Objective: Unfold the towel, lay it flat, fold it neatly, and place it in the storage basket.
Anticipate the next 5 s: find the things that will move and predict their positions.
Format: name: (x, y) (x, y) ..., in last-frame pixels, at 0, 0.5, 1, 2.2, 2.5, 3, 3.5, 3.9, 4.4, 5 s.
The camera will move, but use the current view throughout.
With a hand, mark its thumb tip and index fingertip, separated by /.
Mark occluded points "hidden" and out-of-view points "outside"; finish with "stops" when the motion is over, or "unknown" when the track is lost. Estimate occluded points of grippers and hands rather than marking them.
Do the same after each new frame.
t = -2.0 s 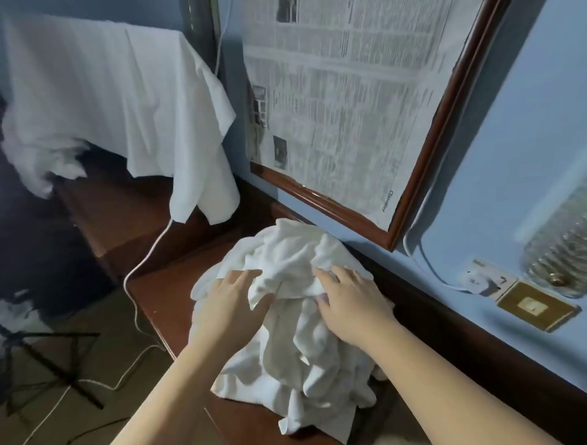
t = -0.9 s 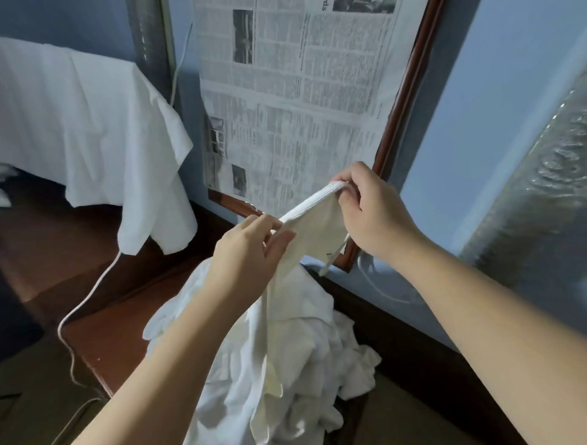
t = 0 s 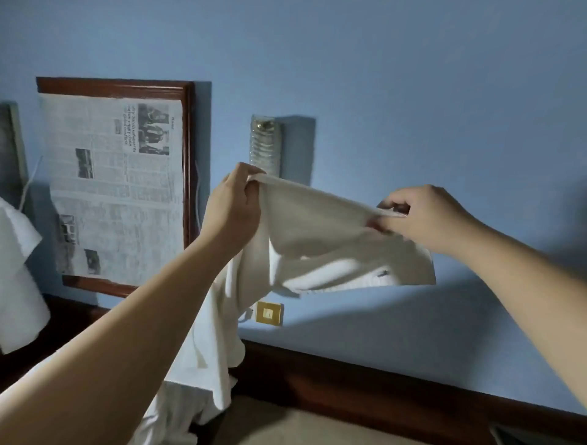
white towel: (289, 248) (310, 311) (321, 406) outside outside outside outside outside outside outside
left hand: (248, 181)/(260, 177) (303, 261)/(288, 231) (236, 370)/(251, 372) (255, 444)/outside (248, 373)/(237, 396) (312, 435)/(314, 413) (394, 427)/(366, 438) (354, 364)/(327, 380) outside/(434, 397) outside
right hand: (367, 221)/(380, 223) (464, 148)/(449, 144) (434, 241)/(419, 236) (458, 411)/(447, 403) outside/(538, 425) outside outside outside outside/(422, 391) (493, 417)/(565, 437)

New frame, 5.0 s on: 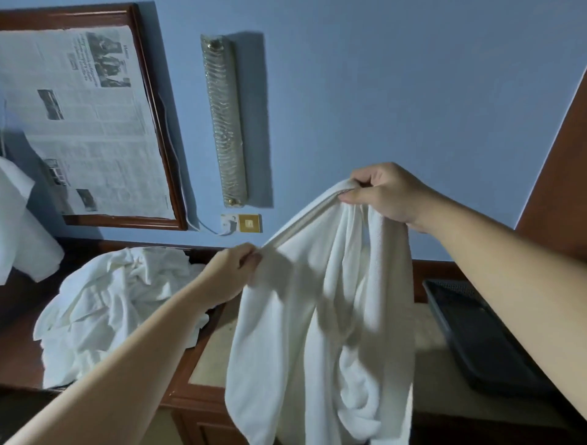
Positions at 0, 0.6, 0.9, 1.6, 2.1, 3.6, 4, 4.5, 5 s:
white towel: (326, 326) (294, 309) (332, 301) (318, 310) (333, 297) (329, 298) (345, 305) (335, 321) (315, 373)
left hand: (258, 255)/(258, 267) (316, 174)/(309, 183) (259, 243)/(239, 250) (294, 222)/(265, 216) (270, 182)/(249, 182) (276, 183)/(257, 187) (289, 203)/(302, 212) (302, 220)/(289, 231) (192, 213)/(197, 220)
right hand: (340, 195)/(373, 198) (311, 215)/(318, 216) (353, 199)/(387, 195) (340, 187)/(371, 197) (363, 180)/(380, 189) (369, 180)/(395, 190) (361, 204)/(373, 217) (360, 260)/(359, 260) (415, 247)/(425, 255)

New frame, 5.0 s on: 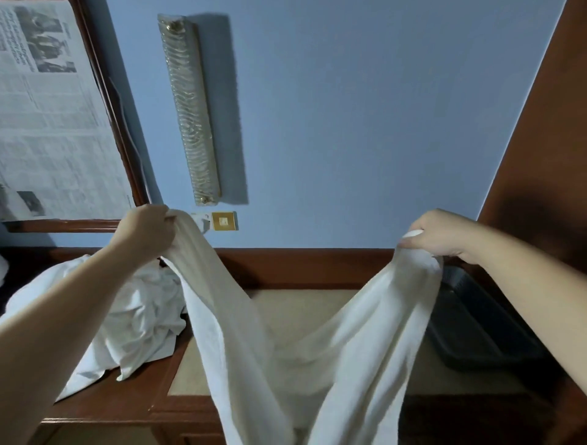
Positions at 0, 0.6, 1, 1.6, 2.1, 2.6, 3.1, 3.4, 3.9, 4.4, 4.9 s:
white towel: (307, 381) (266, 403) (280, 412) (307, 361) (321, 362) (322, 352) (318, 348) (315, 350) (324, 345) (326, 336) (328, 347)
left hand: (162, 218)/(168, 226) (164, 265)/(157, 276) (260, 267)/(256, 268) (308, 267)/(307, 248) (315, 243)/(306, 223) (305, 270)/(315, 278) (307, 264)/(319, 267) (308, 280)/(319, 280) (315, 298)/(308, 300) (292, 284)/(291, 308) (277, 365)/(283, 378)
right hand: (399, 243)/(410, 251) (395, 262)/(409, 271) (326, 270)/(320, 274) (331, 254)/(321, 257) (313, 259)/(324, 268) (316, 257)/(325, 264) (323, 265)/(336, 270) (321, 272)/(331, 266) (314, 261)/(315, 257) (335, 231)/(335, 232) (368, 228)/(367, 225)

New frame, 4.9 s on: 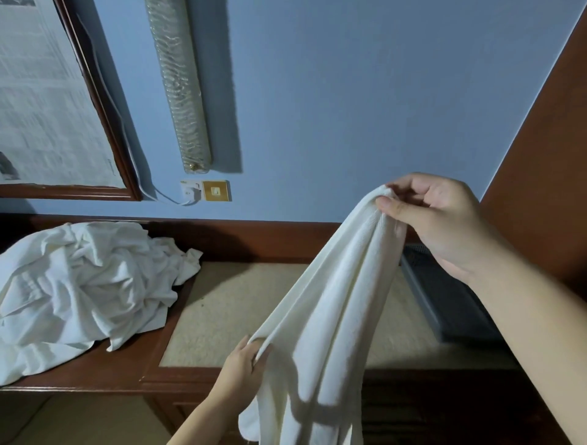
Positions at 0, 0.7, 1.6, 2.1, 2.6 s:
white towel: (326, 330) (285, 322) (260, 361) (296, 362) (284, 373)
left hand: (270, 344)/(276, 358) (154, 272)/(164, 263) (153, 261)/(137, 258) (111, 265)/(127, 246) (148, 299)/(134, 290)
right hand: (379, 201)/(378, 197) (438, 197)/(432, 188) (476, 256)/(464, 259) (478, 248)/(465, 239) (503, 273)/(483, 271)

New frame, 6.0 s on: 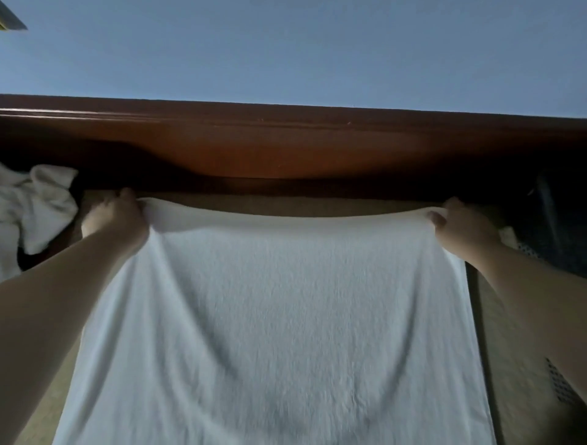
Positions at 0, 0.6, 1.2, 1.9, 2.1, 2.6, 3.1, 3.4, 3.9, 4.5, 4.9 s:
white towel: (280, 330) (278, 295) (285, 299) (276, 323) (276, 330) (278, 333) (277, 340) (266, 331) (280, 349) (281, 346) (275, 353)
left hand: (134, 205)/(122, 205) (139, 177)/(115, 185) (131, 174)/(116, 182) (88, 309)/(82, 326) (100, 339)/(89, 351) (78, 401)/(71, 403) (220, 416)/(187, 375) (343, 434)/(294, 359) (448, 424)/(426, 394) (466, 413)/(460, 419) (441, 391)/(433, 403)
right hand: (433, 210)/(448, 210) (418, 186)/(433, 196) (439, 191)/(448, 195) (291, 274)/(302, 245) (286, 281)/(300, 246) (288, 287)/(299, 246) (398, 327)/(410, 301) (457, 361)/(481, 360) (466, 385)/(472, 389) (452, 314)/(458, 306) (437, 288)/(436, 279)

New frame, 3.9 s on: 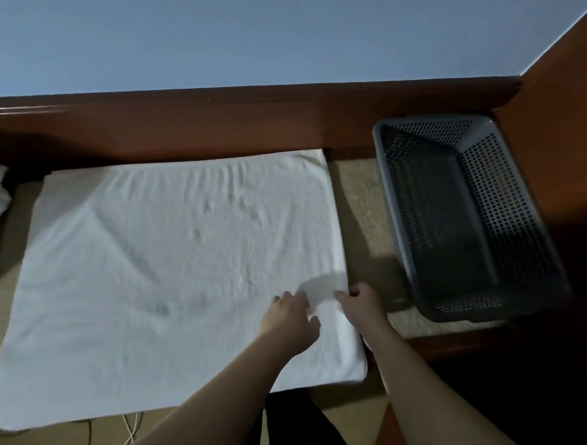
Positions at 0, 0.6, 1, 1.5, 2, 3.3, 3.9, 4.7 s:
white towel: (183, 280) (184, 277) (175, 279) (137, 296) (113, 312) (127, 292) (126, 293) (151, 293)
left hand: (315, 316)/(305, 302) (334, 310)/(335, 318) (302, 289)/(300, 301) (203, 372)/(207, 367) (93, 404)/(89, 397) (220, 368)/(199, 384) (214, 381)/(216, 377) (160, 355)/(135, 365)
right hand: (337, 292)/(343, 295) (323, 241)/(328, 235) (310, 223)/(312, 217) (213, 205)/(219, 185) (108, 243)/(122, 232) (203, 171)/(224, 155) (219, 166)/(225, 177) (224, 174)/(231, 171)

